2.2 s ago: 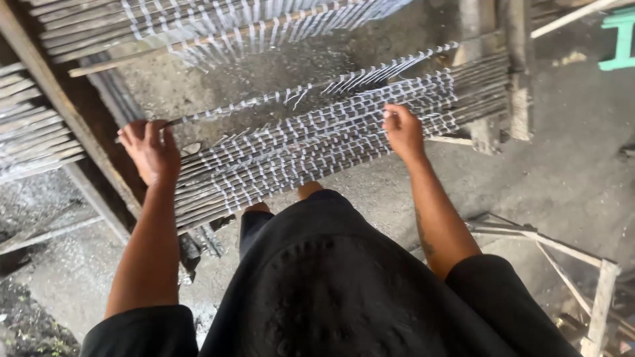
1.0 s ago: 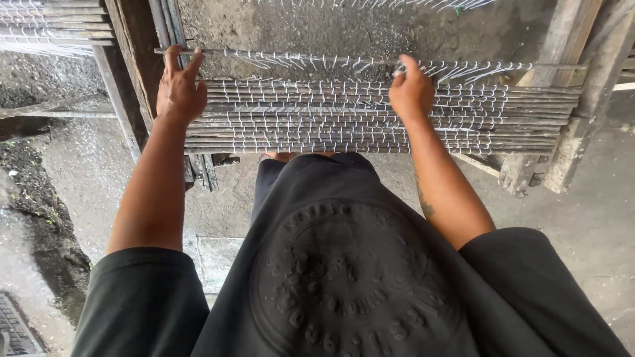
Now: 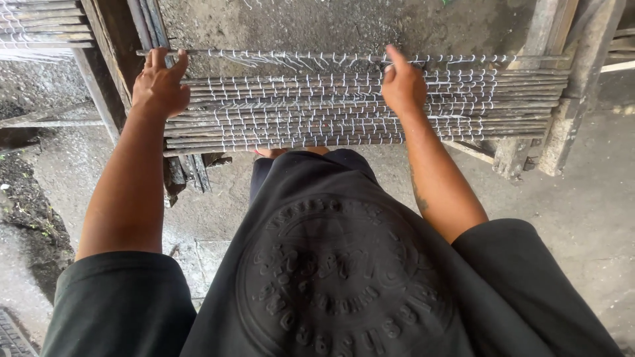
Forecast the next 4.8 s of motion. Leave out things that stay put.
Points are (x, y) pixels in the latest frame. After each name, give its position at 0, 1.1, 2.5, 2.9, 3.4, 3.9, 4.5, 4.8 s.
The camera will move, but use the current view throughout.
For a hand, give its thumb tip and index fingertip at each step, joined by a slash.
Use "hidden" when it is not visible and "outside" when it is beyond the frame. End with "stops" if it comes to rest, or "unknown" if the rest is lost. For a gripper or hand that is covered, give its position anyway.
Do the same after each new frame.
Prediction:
right hand: (391, 69)/(391, 46) (379, 71)/(372, 51) (420, 69)/(419, 46) (443, 75)/(446, 50) (448, 71)/(448, 46) (437, 78)/(435, 53) (473, 74)/(481, 46) (471, 76)/(472, 50)

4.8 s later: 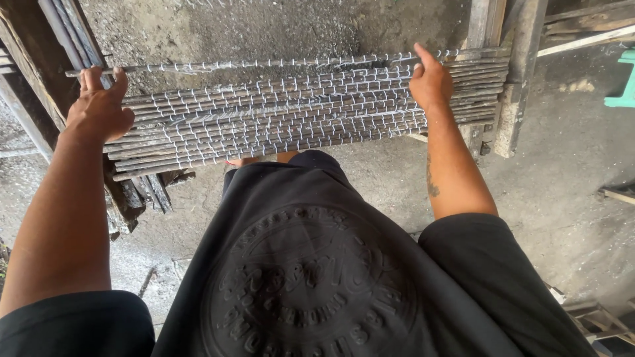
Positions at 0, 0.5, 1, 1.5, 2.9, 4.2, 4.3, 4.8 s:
left hand: (115, 120)/(123, 68) (113, 120)/(123, 67) (114, 120)/(123, 67) (117, 120)/(122, 65) (98, 62)/(84, 25) (83, 2)/outside (83, 2)/outside (85, 9)/outside
right hand: (420, 70)/(419, 44) (435, 66)/(441, 40) (442, 72)/(434, 48) (437, 65)/(431, 42) (454, 103)/(458, 85) (142, 2)/(142, 23) (138, 0)/(142, 27) (179, 14)/(182, 3)

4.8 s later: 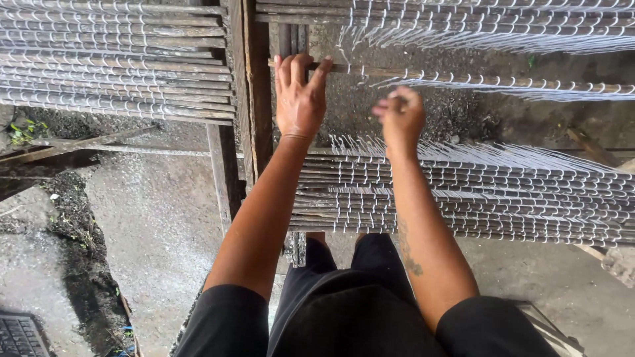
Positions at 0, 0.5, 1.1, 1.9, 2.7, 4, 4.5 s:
left hand: (308, 81)/(329, 57) (314, 75)/(327, 60) stops
right hand: (394, 99)/(396, 88) (375, 87)/(371, 100) (389, 86)/(399, 77) (406, 90)/(398, 102) (463, 100)/(464, 88) (437, 86)/(448, 81) (462, 94)/(455, 107)

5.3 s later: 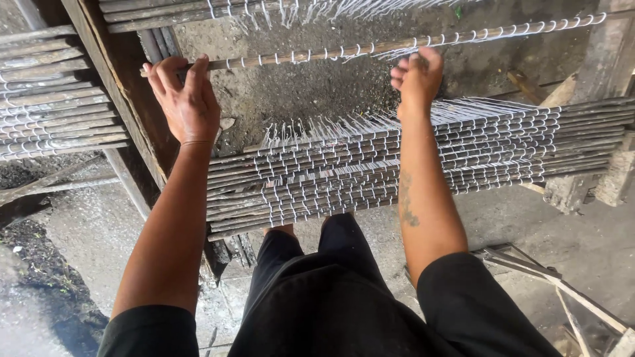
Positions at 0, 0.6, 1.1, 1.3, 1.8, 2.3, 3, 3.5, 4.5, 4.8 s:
light brown rod with white strings: (397, 45) (395, 46) (411, 72) (403, 69) (408, 47) (410, 46) (412, 48) (409, 48) (405, 49) (404, 50)
left hand: (196, 68)/(206, 57) (200, 70)/(208, 60) (215, 95)/(216, 90) (209, 90)/(217, 88) (206, 58)/(210, 67) (200, 64)/(207, 62) (197, 71)/(206, 63) stops
right hand: (417, 58)/(419, 49) (390, 53)/(382, 61) (464, 118)/(462, 107) (466, 92)/(468, 78) (426, 55)/(414, 69) (417, 50)/(413, 78) (449, 57)/(437, 64) (430, 50)/(419, 65) (461, 49)/(449, 58) (467, 51)/(458, 72)

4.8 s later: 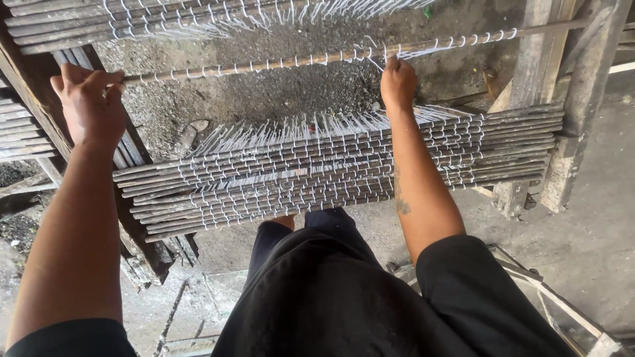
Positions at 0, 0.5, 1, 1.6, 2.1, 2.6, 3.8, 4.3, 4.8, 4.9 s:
light brown rod with white strings: (332, 57) (333, 51) (326, 58) (322, 59) (325, 59) (324, 61) (321, 61) (319, 63) (311, 61) (308, 61)
right hand: (395, 57)/(388, 77) (441, 47)/(437, 42) (415, 53)/(408, 72) (459, 62)/(459, 55) (439, 57)/(434, 72) (437, 51)/(426, 56) (453, 68)/(456, 40) (484, 62)/(502, 29) (506, 61)/(523, 23) (498, 61)/(504, 30)

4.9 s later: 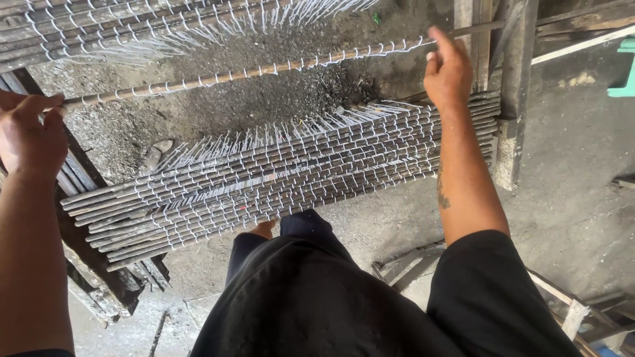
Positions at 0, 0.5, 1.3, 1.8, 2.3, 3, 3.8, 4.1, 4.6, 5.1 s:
light brown rod with white strings: (260, 70) (254, 71) (268, 134) (277, 136) (254, 71) hidden hidden hidden hidden hidden
bundle of rods with white strings: (288, 178) (288, 178) (288, 178) (293, 175) (275, 116) (255, 91) stops
left hand: (58, 107)/(59, 96) (60, 105)/(65, 95) (146, 197)/(128, 180) (240, 226)/(226, 192) (217, 180)/(197, 136) (226, 292)/(219, 272) outside outside outside outside
right hand: (434, 56)/(434, 28) (451, 49)/(460, 14) (433, 129)/(441, 107) (342, 148)/(349, 126) (330, 74)/(334, 53) (320, 218)/(319, 215) (89, 348)/(95, 341) outside outside (74, 218)/(77, 214)

